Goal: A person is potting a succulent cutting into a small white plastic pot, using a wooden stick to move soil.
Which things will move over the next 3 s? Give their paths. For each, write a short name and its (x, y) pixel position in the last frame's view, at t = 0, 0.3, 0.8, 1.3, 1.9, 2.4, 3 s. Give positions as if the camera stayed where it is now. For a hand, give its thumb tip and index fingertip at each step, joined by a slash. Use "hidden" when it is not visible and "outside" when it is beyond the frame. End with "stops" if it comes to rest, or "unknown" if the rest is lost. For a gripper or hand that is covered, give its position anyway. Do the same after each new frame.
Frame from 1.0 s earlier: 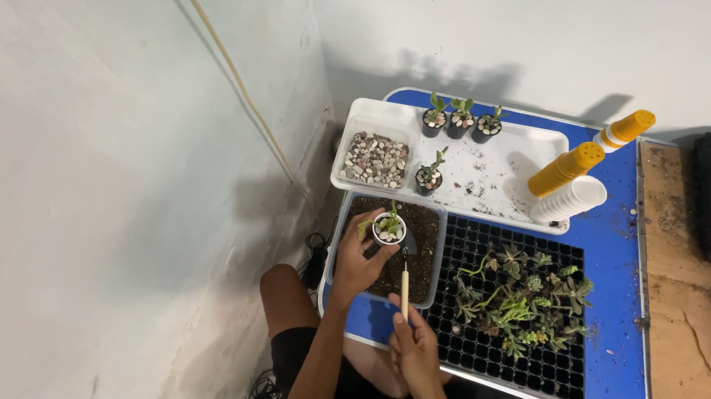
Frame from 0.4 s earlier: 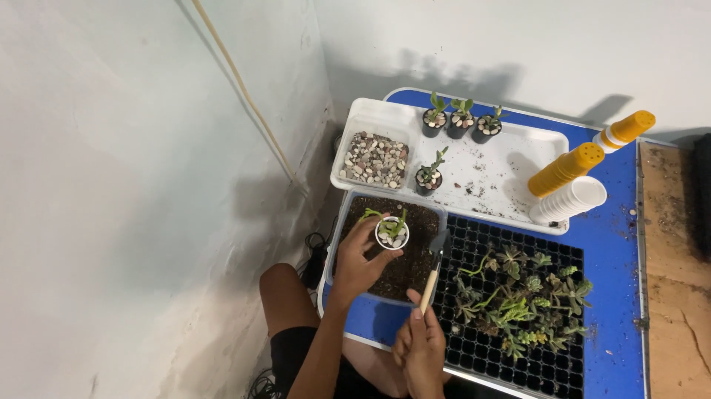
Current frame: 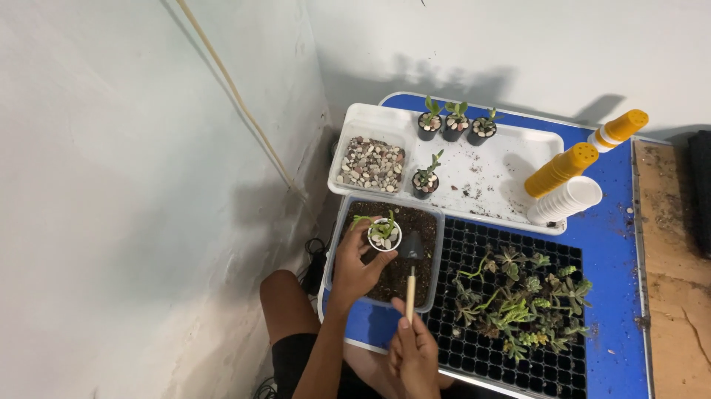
small white pot with succulent and pebbles: (384, 235) (386, 234) (387, 231) (389, 236) (391, 238) (385, 236) (399, 247)
mini trowel with wooden handle: (411, 279) (413, 273) (406, 274) (413, 273) (420, 268) (424, 293) hidden
left hand: (395, 255)/(379, 223) (395, 254)/(380, 221) (396, 251)/(381, 217) (395, 258)/(382, 219) (394, 261)/(384, 221) (393, 256)/(368, 224) (404, 260)/(386, 241)
right hand: (404, 318)/(397, 300) (407, 312)/(399, 295) (398, 315)/(389, 300) (413, 311)/(402, 295) (416, 307)/(405, 292) (431, 293)/(453, 263) (392, 268)/(427, 221)

